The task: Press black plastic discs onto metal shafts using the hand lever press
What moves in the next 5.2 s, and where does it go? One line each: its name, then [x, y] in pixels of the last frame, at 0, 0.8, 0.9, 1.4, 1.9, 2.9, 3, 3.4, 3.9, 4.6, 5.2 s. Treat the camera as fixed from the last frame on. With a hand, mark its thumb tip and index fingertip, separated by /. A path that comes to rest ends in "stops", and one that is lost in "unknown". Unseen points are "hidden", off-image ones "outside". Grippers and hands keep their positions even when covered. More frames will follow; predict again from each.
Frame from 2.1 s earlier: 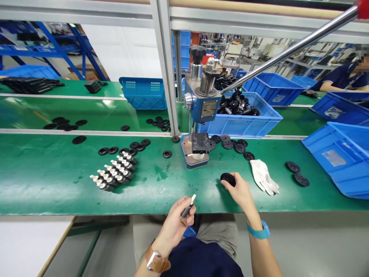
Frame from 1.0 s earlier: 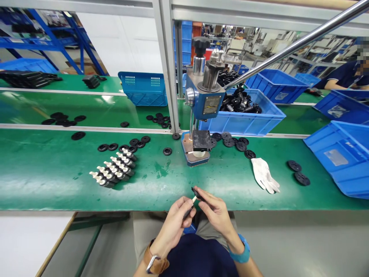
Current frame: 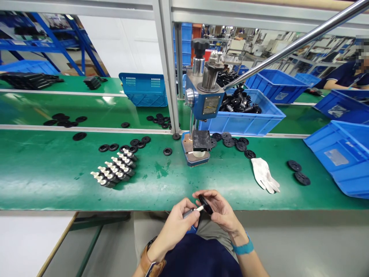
metal shaft with white tip: [192, 212] [189, 210] [188, 211] [189, 212] [180, 209] [162, 197] [164, 198] [161, 199] [160, 196] hidden hidden
large black plastic disc: [205, 205] [197, 207] [198, 209] [196, 211] [187, 208] [164, 194] [166, 194] [162, 195] [160, 193] [185, 201] [183, 221]
small black plastic disc: [168, 152] [168, 152] [168, 152] [168, 152] [168, 152] [168, 152] [168, 152] [162, 150] [175, 161] [196, 201] [188, 221]
left hand: [201, 209]/[194, 213] [193, 213]/[193, 211] [192, 216]/[193, 212] [190, 217]/[192, 215] [182, 210]/[184, 209] [165, 198]/[166, 188] [166, 198]/[168, 189] [161, 200]/[165, 192] [160, 198]/[164, 190] [185, 206]/[188, 209] [180, 207]/[182, 213]
right hand: [214, 218]/[204, 196] [202, 226]/[196, 195] [201, 225]/[196, 193] [198, 225]/[192, 195] [191, 221]/[180, 193] [166, 158]/[168, 154] [167, 158]/[169, 153] [158, 153]/[159, 148] [171, 167]/[167, 151] [202, 209]/[194, 188] [196, 230]/[176, 212]

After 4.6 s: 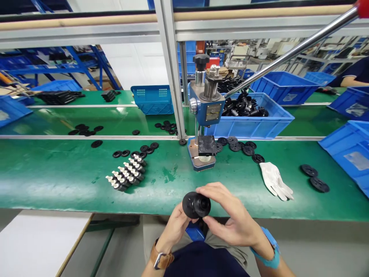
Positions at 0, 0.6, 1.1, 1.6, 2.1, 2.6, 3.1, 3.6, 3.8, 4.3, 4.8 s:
large black plastic disc: [191, 205] [189, 225] [190, 228] [190, 229] [191, 229] [191, 230] [191, 230] [191, 230] [192, 229] [203, 217] [203, 219]
small black plastic disc: [202, 205] [194, 225] [195, 230] [195, 231] [196, 232] [196, 233] [196, 233] [196, 232] [196, 232] [208, 219] [209, 220]
left hand: [191, 209]/[194, 214] [186, 211]/[189, 218] [190, 215]/[193, 217] [190, 213]/[195, 217] [193, 212]/[196, 222] [192, 214]/[195, 219] [193, 213]/[193, 225] [192, 213]/[194, 221] [190, 213]/[192, 218] [201, 207]/[196, 224] [201, 212]/[198, 228]
right hand: [207, 213]/[198, 191] [202, 234]/[182, 214] [200, 238]/[181, 215] [200, 239]/[181, 218] [202, 239]/[183, 216] [201, 241]/[184, 217] [201, 241]/[184, 217] [201, 242]/[184, 216] [201, 246]/[189, 212] [215, 206]/[194, 194] [213, 206]/[191, 194]

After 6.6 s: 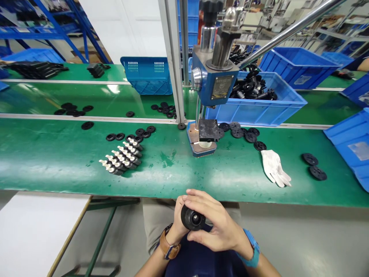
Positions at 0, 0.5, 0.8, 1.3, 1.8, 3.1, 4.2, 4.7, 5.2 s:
metal shaft with white tip: hidden hidden hidden [191, 189] [205, 119] [207, 117] [208, 118] [191, 142] [197, 171]
large black plastic disc: [191, 217] [192, 217] [193, 217] [204, 190] [211, 132] [208, 128] [210, 128] [198, 147] [196, 170]
small black plastic disc: [195, 219] [196, 219] [197, 218] [214, 190] [212, 136] [209, 132] [210, 132] [201, 149] [198, 171]
press lever with red knob: [303, 23] [303, 23] [303, 23] [303, 23] [303, 23] [311, 68] [283, 105] outside outside
right hand: [188, 241]/[185, 203] [188, 242]/[185, 204] [189, 241]/[186, 204] [211, 201]/[210, 177] [223, 183]/[221, 170] unknown

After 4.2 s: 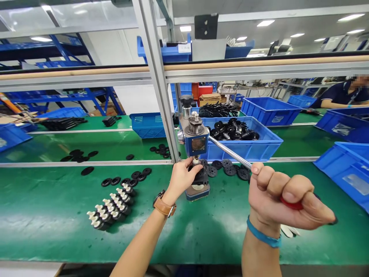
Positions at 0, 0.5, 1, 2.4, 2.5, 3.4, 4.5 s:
metal shaft with white tip: [196, 164] [180, 189] [189, 222] hidden hidden hidden hidden
large black plastic disc: [198, 173] [187, 195] [188, 221] hidden hidden hidden hidden
small black plastic disc: [199, 176] [190, 196] [190, 222] hidden hidden hidden hidden
press lever with red knob: [242, 161] [246, 109] stops
left hand: [200, 166]/[200, 166] [177, 182]/[184, 182] [185, 214]/[189, 212] [113, 203]/[119, 196] [117, 202]/[124, 196] [121, 200]/[124, 196] [185, 245]/[186, 244]
right hand: [304, 196]/[291, 204] [256, 197]/[256, 169] [207, 235]/[205, 212] [117, 236]/[113, 228] [112, 228]/[109, 223] [111, 218]/[113, 215] [191, 234]/[191, 231]

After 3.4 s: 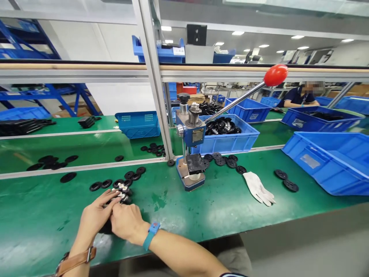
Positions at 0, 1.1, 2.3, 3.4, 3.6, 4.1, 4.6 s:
metal shaft with white tip: hidden [190, 218] [196, 237] [193, 230] [192, 234] [192, 234] [194, 239]
large black plastic disc: [241, 170] [241, 170] [241, 170] [237, 170] [236, 170] [212, 199] [199, 217]
left hand: [119, 198]/[120, 195] [191, 223]/[191, 223] [202, 232]/[200, 250] [193, 222]/[200, 223] [192, 221]/[198, 227] [195, 226]/[196, 236] [195, 226]/[199, 238]
right hand: [111, 216]/[112, 214] [196, 211]/[195, 211] [203, 236]/[198, 232] unknown

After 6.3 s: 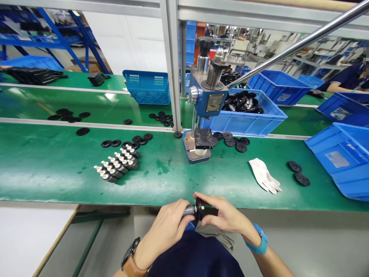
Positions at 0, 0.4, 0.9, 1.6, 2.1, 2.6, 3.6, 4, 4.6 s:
metal shaft with white tip: [191, 210] [192, 214] [189, 210] [157, 186] [159, 188] [160, 186] hidden hidden hidden
large black plastic disc: [198, 210] [200, 214] [200, 211] [148, 182] [148, 183] [153, 180] [187, 200] [191, 215] [191, 221]
small black plastic disc: [148, 137] [148, 137] [148, 137] [148, 137] [147, 140] [191, 185] [189, 200] [188, 215] [190, 225]
left hand: [193, 215]/[193, 212] [192, 220]/[195, 219] [190, 213]/[193, 211] [156, 187]/[161, 184] [158, 188]/[163, 187] [159, 186]/[164, 188] [183, 204]/[187, 194] [189, 214]/[190, 214] [190, 218]/[189, 223]
right hand: [199, 224]/[193, 193] [200, 233]/[195, 195] [196, 230]/[192, 191] [159, 161]/[158, 152] [139, 144]/[140, 138] [192, 183]/[189, 175] [186, 212]/[184, 192] [187, 232]/[179, 208] [187, 243]/[180, 217]

